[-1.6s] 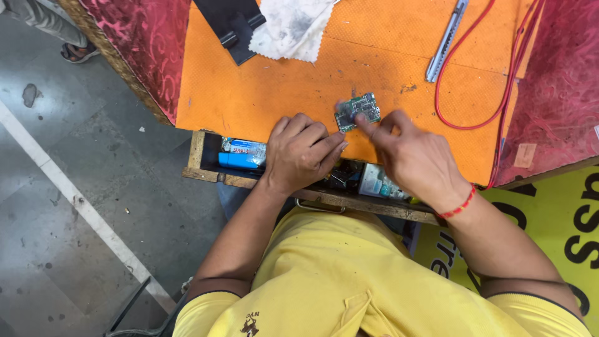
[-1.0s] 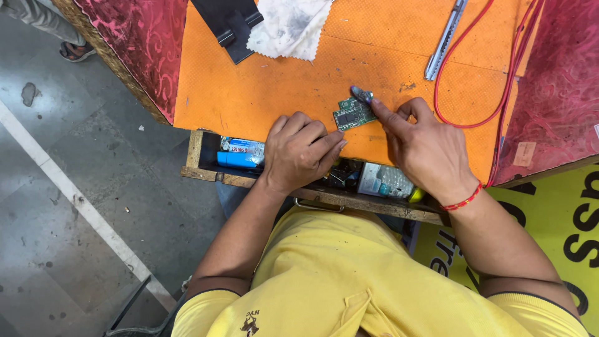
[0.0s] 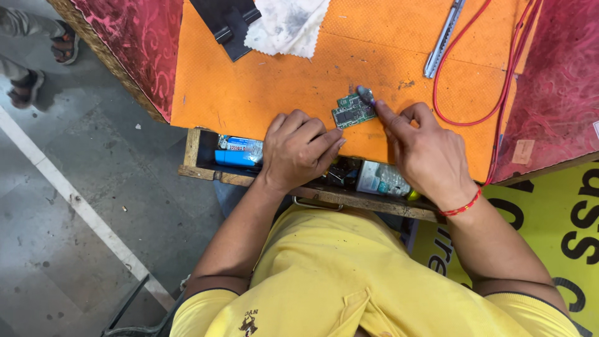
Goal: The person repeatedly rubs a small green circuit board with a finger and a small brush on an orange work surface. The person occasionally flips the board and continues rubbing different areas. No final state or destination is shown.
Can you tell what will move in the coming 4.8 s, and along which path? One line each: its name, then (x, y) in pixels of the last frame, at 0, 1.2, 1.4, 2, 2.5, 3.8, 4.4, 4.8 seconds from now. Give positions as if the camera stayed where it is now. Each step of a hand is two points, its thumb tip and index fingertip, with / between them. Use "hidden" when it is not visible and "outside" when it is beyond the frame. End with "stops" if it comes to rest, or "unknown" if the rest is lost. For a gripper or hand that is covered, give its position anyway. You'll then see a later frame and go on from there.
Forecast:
purple toothbrush: (373, 103) (368, 115) (376, 101) (349, 127) (358, 121) (363, 119) (374, 104) (359, 119)
right hand: (391, 138)/(378, 108) (387, 142)/(373, 112) (388, 135)/(379, 107) (374, 153)/(352, 127) (383, 152)/(363, 123) (387, 148)/(367, 122) (393, 134)/(378, 107) (383, 149)/(364, 120)

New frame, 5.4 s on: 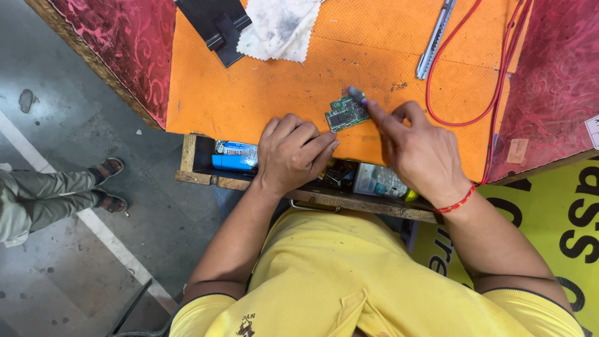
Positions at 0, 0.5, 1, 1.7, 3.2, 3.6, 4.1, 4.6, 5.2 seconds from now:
small green circuit board: (347, 113) (347, 113) (348, 112) (348, 114) (351, 99) stops
purple toothbrush: (364, 103) (357, 99) (369, 102) (367, 111) (327, 129) (340, 123) (338, 123) (340, 118) (335, 121)
left hand: (337, 142)/(332, 138) (338, 142)/(333, 137) (338, 142)/(332, 138) (337, 143)/(331, 140) (302, 162)/(314, 137) (318, 147)/(324, 128) (313, 146)/(320, 130) (319, 143)/(326, 128) (308, 145)/(320, 123)
right hand: (385, 133)/(370, 107) (379, 132)/(362, 105) (388, 136)/(373, 109) (386, 141)/(369, 114) (361, 116)/(357, 83) (359, 116)/(358, 81) (365, 115)/(357, 82) stops

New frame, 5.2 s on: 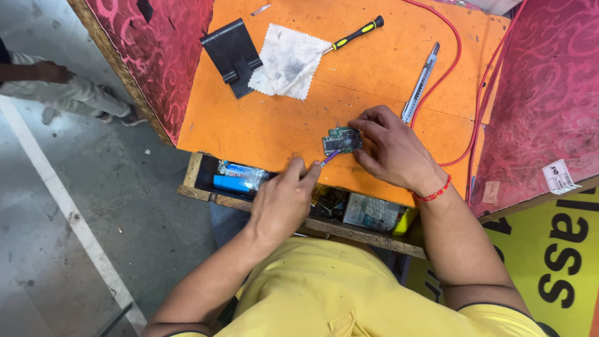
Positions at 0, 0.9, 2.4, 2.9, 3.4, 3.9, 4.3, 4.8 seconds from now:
purple toothbrush: (329, 158) (334, 158) (313, 151) (325, 162) (322, 161) (311, 148) (313, 152) (315, 153)
left hand: (304, 179)/(316, 160) (310, 178)/(321, 157) (291, 181)/(301, 158) (297, 184)/(310, 161) (295, 183)/(307, 162) (290, 176)/(297, 156) (292, 175)/(300, 156) (297, 177)/(305, 158)
right hand: (358, 155)/(353, 124) (356, 155)/(350, 125) (356, 155)/(351, 124) (348, 156)/(344, 124) (347, 156)/(343, 125) (348, 158)/(344, 129) (343, 152)/(344, 120) (346, 152)/(345, 120)

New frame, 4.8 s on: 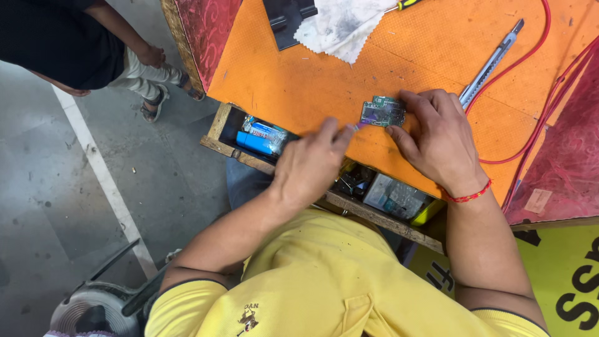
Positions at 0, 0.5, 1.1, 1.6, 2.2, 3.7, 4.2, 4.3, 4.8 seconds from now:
small green circuit board: (383, 112) (386, 113) (387, 116) (387, 111) (393, 115) stops
purple toothbrush: (360, 124) (363, 117) (350, 117) (374, 138) (416, 126) (414, 116) (405, 113) (392, 128) (389, 126)
left hand: (335, 148)/(348, 129) (333, 144)/(346, 122) (324, 142)/(335, 121) (361, 148)/(356, 143) (377, 138)/(374, 105) (384, 139)/(372, 118) (372, 141)/(371, 137) (377, 146)/(376, 134) (376, 148)/(377, 134)
right hand: (393, 129)/(402, 94) (397, 132)/(404, 98) (395, 132)/(402, 97) (389, 143)/(390, 125) (420, 146)/(426, 117) (426, 148)/(417, 116) (412, 153)/(405, 120) (402, 165)/(392, 129) (405, 163)/(394, 128)

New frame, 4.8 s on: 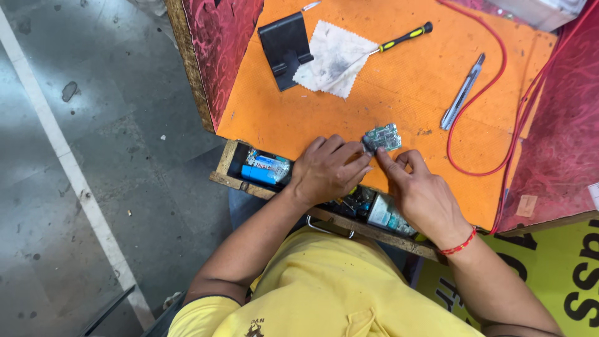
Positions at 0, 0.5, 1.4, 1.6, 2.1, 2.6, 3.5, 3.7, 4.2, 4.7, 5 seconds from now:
purple toothbrush: (377, 148) (380, 149) (372, 152) (387, 142) (383, 147) (377, 151) (378, 155) (377, 158) (392, 145) (397, 141) (392, 142)
right hand: (396, 180)/(381, 149) (397, 180)/(383, 149) (393, 182)/(376, 151) (401, 175)/(388, 142) (401, 177)/(385, 147) (396, 176)/(382, 148) (396, 191)/(382, 154) (400, 193)/(383, 158) (407, 179)/(396, 149) (426, 159)/(401, 140) (424, 156)/(400, 139)

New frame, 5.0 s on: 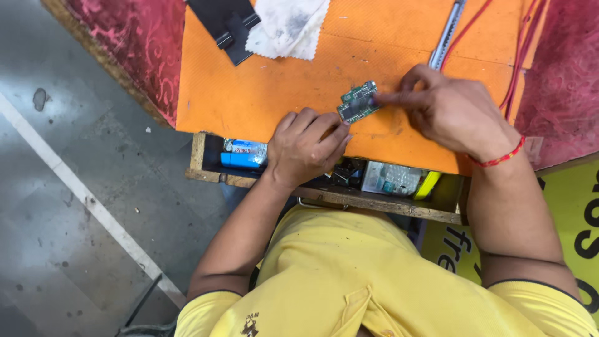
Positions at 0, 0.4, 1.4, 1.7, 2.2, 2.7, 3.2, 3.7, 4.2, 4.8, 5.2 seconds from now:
small green circuit board: (358, 102) (361, 102) (353, 100) (351, 102) (352, 105) (364, 112) (355, 116) stops
purple toothbrush: (373, 100) (359, 113) (362, 119) (364, 110) (362, 125) (371, 123) (356, 120) (352, 122) (357, 128) (366, 119) (360, 110)
left hand: (347, 135)/(345, 125) (347, 135)/(344, 127) (356, 131)/(329, 111) (348, 129)/(333, 110) (343, 126)/(330, 105) (345, 130)/(345, 112) (340, 134)/(334, 134) stops
right hand: (410, 111)/(381, 96) (395, 138)/(365, 113) (393, 158)/(368, 120) (384, 147)/(366, 107) (388, 159)/(367, 122) (393, 158)/(372, 123) (378, 157)/(356, 121) (374, 155)/(354, 120) (375, 155)/(351, 124) (391, 156)/(366, 124) (381, 148)/(362, 116)

